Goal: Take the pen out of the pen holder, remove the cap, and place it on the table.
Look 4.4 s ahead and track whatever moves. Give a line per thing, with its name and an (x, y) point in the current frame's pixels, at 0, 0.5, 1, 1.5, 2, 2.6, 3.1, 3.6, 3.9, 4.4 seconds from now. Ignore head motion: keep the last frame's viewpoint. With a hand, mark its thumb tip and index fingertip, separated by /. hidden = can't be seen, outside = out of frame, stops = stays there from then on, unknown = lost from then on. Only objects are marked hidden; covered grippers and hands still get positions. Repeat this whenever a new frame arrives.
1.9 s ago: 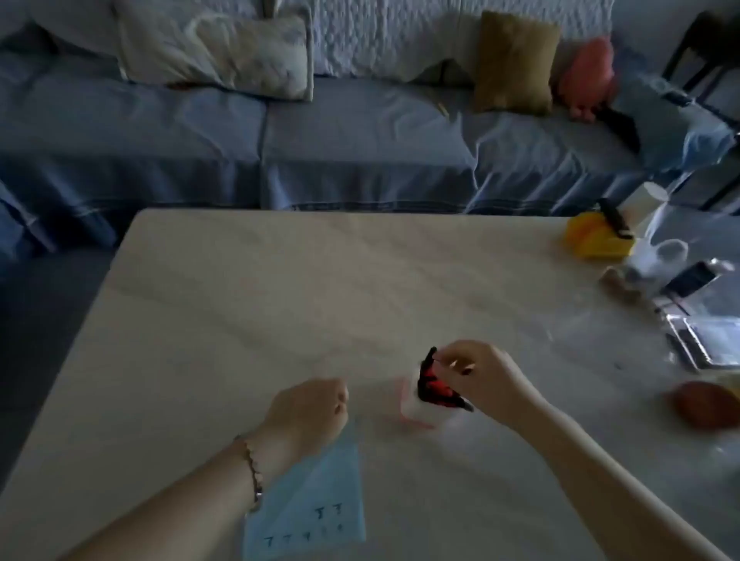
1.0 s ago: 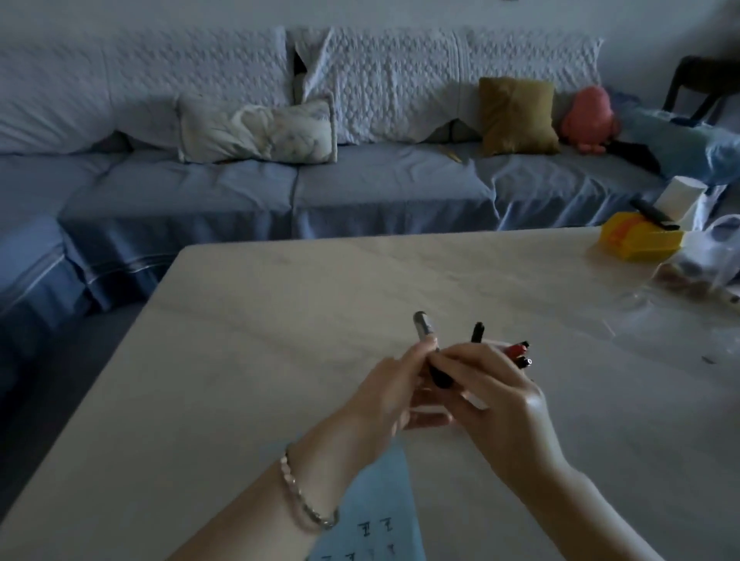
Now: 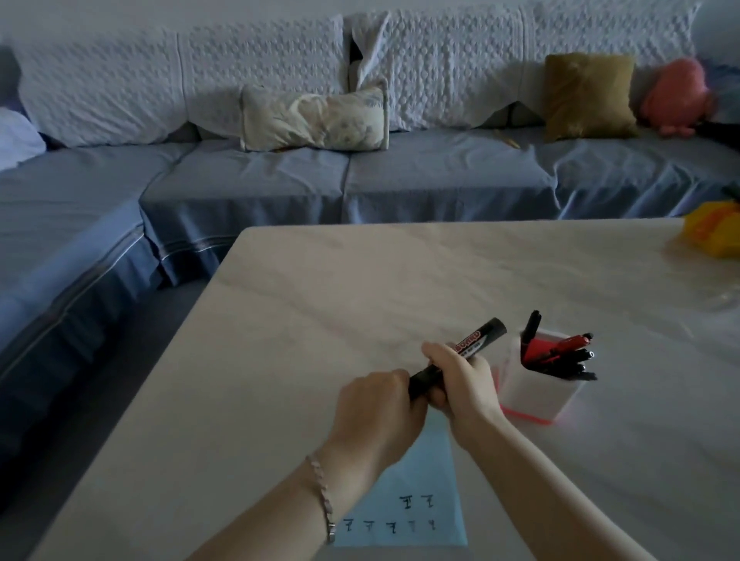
thick black marker with white label: (458, 355) (414, 370) (425, 365) (408, 348) (332, 360) (314, 359) stops
thick black marker cap: (417, 384) (367, 406) (393, 400) (319, 387) (281, 373) (293, 374) stops
red pen: (553, 350) (553, 350) (553, 350) (553, 350) (553, 350) (553, 350) (553, 350) (558, 350) (546, 318) (407, 319)
red pen cap: (573, 342) (573, 342) (573, 342) (573, 342) (573, 342) (573, 342) (573, 342) (498, 351) (453, 355) (383, 363)
left hand: (419, 375)/(407, 393) (383, 431)/(350, 438) (406, 396)/(398, 416) (320, 386)/(329, 400) (282, 374)/(284, 380) (302, 370)/(293, 369) (390, 358)/(396, 358) (415, 364)/(412, 369) (434, 346)/(436, 365) (392, 352)/(390, 371)
right hand: (420, 350)/(444, 365) (371, 375)/(409, 383) (397, 371)/(421, 377) (388, 316)/(402, 355) (317, 346)/(339, 346) (317, 354)/(334, 350) (545, 305)/(546, 303) (577, 331)/(576, 337) (556, 309)/(559, 306) (407, 331)/(406, 343)

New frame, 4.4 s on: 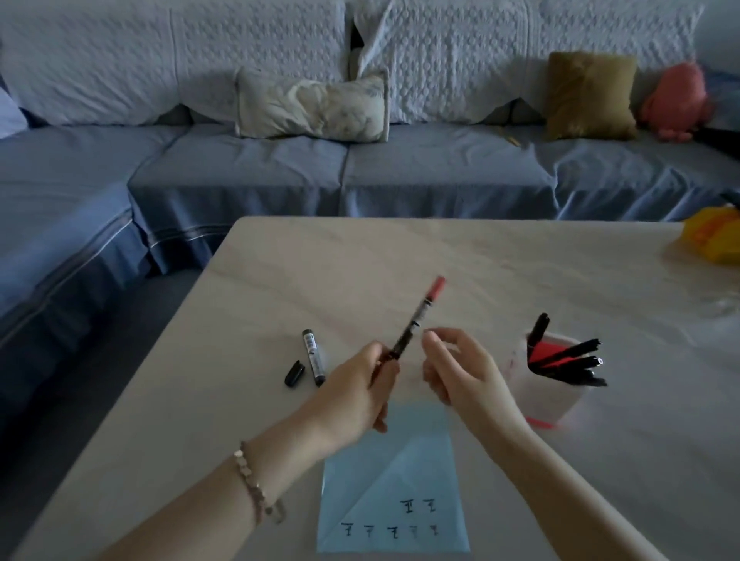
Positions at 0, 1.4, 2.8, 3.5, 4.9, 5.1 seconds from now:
red pen: (416, 320) (379, 347) stops
red pen cap: (385, 363) (348, 349) hidden hidden (356, 363) (356, 363)
slim black pen: (534, 338) (534, 338) (534, 337) (376, 338) (424, 351) (418, 354)
slim black pen cap: (541, 324) (541, 324) (541, 322) (381, 382) (342, 380) (357, 371)
left hand: (399, 354)/(397, 374) (344, 348)/(341, 362) (393, 370)/(397, 384) (382, 349)/(389, 361) (352, 377)/(338, 394) (363, 367)/(364, 369)
right hand: (417, 333)/(415, 345) (371, 349)/(383, 362) (530, 322)/(539, 322) (383, 391)/(375, 377) (413, 359)/(423, 363) (407, 359)/(423, 364)

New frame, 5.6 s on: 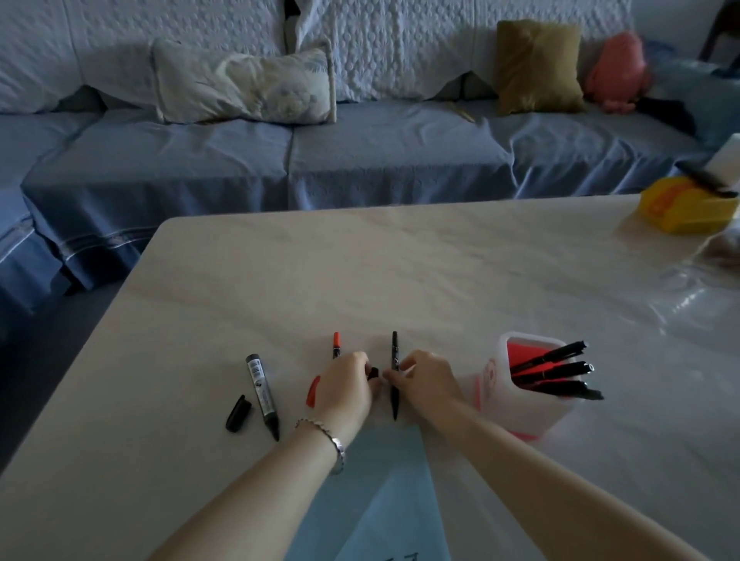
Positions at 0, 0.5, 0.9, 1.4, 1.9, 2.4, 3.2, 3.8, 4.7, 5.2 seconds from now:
slim black pen: (545, 359) (545, 359) (547, 364) (338, 394) (352, 443) (390, 444) (290, 459) (223, 463) (214, 450) (214, 450)
slim black pen cap: (569, 350) (573, 345) (576, 341) (390, 436) (329, 459) (352, 467) (165, 502) (185, 500) (228, 477) (228, 477)
left hand: (377, 373)/(367, 371) (359, 379)/(360, 397) (361, 400)/(367, 406) (369, 397)/(385, 416) (346, 450)/(346, 446) (345, 464)/(357, 465) (169, 502)/(180, 491) (196, 495)/(187, 506) (343, 419)/(349, 421) (366, 442)/(372, 449)
right hand: (385, 370)/(398, 370) (535, 319)/(545, 302) (563, 345)/(564, 347) (368, 445)/(365, 432) (351, 402)/(365, 433) (351, 424)/(350, 478) (278, 456)/(283, 474) (217, 468)/(240, 452) (543, 337)/(536, 328) (571, 342)/(566, 348)

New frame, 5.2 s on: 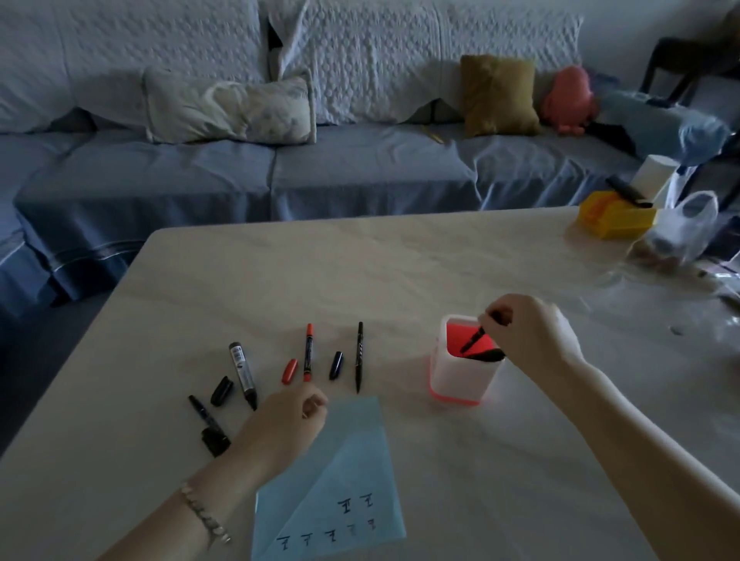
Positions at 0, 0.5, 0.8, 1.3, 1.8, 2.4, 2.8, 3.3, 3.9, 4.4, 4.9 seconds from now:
slim black pen: (476, 337) (285, 337) (318, 354) (312, 356) (296, 379) (167, 452) (186, 447) stops
slim black pen cap: (499, 317) (306, 386) (281, 387) (281, 399) (162, 444) (137, 494) (171, 487) hidden hidden hidden hidden
gray pen: hidden hidden hidden hidden hidden hidden hidden hidden (485, 352) (455, 304) (291, 384)
gray pen cap: hidden hidden hidden hidden hidden hidden hidden hidden hidden (434, 308) (276, 399)
left hand: (326, 398)/(331, 405) (309, 344)/(322, 362) (304, 372)/(311, 383) (296, 379)/(282, 414) (182, 442)/(188, 453) (147, 477)/(149, 481) (176, 475)/(170, 487) (223, 419)/(225, 423) (346, 384)/(344, 403) (338, 368)/(341, 373) (308, 389)/(304, 405)
right hand: (486, 314)/(484, 319) (301, 399)/(298, 375) (305, 348)/(302, 368) (310, 348)/(300, 386) (308, 368)/(298, 385) (169, 465)/(190, 455) (216, 438)/(219, 442) (331, 395)/(331, 392) (492, 345)/(487, 339) (484, 298)/(471, 293) (363, 343)/(351, 346)

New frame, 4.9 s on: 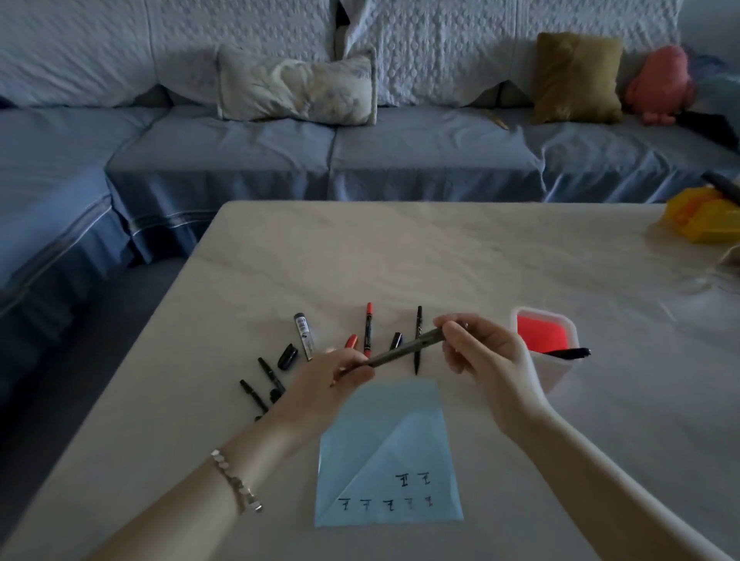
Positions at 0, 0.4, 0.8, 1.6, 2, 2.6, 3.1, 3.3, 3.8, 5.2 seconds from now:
gray pen: (398, 352) (426, 342) (461, 328) (452, 345) stops
gray pen cap: (355, 368) (374, 388) (374, 388) (373, 389) (430, 356) (445, 365) stops
slim black pen: (560, 354) (560, 354) (560, 354) (560, 354) (560, 354) (560, 354) (556, 312) (485, 316) (426, 369) (439, 406)
slim black pen cap: (577, 353) (577, 353) (577, 353) (577, 353) (577, 353) (577, 353) (587, 311) (526, 311) (454, 350) (511, 420)
left hand: (380, 363)/(375, 378) (403, 382)/(390, 402) (373, 383)/(363, 429) (388, 381)/(393, 388) (436, 347)/(428, 352) (442, 348)/(436, 352) (422, 354)/(426, 354) (421, 340)/(411, 298) (420, 376)/(417, 389) (434, 418)/(427, 432)
right hand: (442, 325)/(432, 326) (397, 338)/(397, 374) (450, 323)/(444, 342) (444, 343)/(460, 346) (494, 403)/(478, 406) (554, 356)/(584, 354) (578, 307)/(574, 305) (528, 300)/(523, 305) (429, 336)/(420, 365) (433, 447)/(411, 405)

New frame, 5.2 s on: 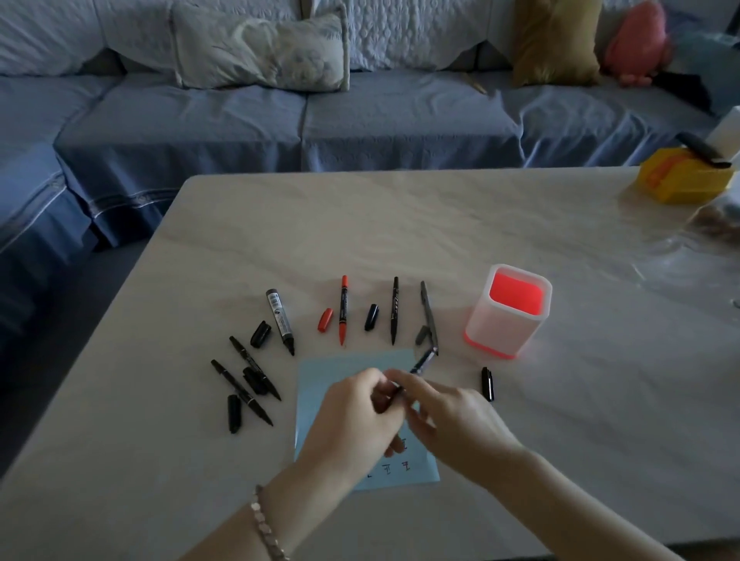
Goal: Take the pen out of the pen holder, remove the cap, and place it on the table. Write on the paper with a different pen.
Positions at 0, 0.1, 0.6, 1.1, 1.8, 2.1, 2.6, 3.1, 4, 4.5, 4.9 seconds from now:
slim black pen: (413, 372) (420, 387) (431, 362) (408, 374) (378, 362) (373, 361) (373, 363) (374, 364) (379, 362) (427, 388) (477, 389)
left hand: (407, 385)/(400, 399) (405, 380)/(401, 402) (378, 438)/(366, 392) (334, 415)/(329, 385) (335, 439)/(338, 421) (333, 435)/(340, 417) (333, 436)/(337, 414) (333, 435)/(338, 413) (334, 433)/(336, 412) (332, 424)/(333, 418) (354, 418)/(338, 411)
right hand: (408, 413)/(386, 373) (408, 394)/(399, 372) (426, 333)/(397, 346) (380, 358)/(368, 362) (340, 348)/(337, 353) (333, 344)/(344, 367) (339, 355)/(347, 371) (340, 358)/(347, 371) (348, 360)/(355, 369) (412, 373)/(398, 353) (468, 375)/(456, 357)

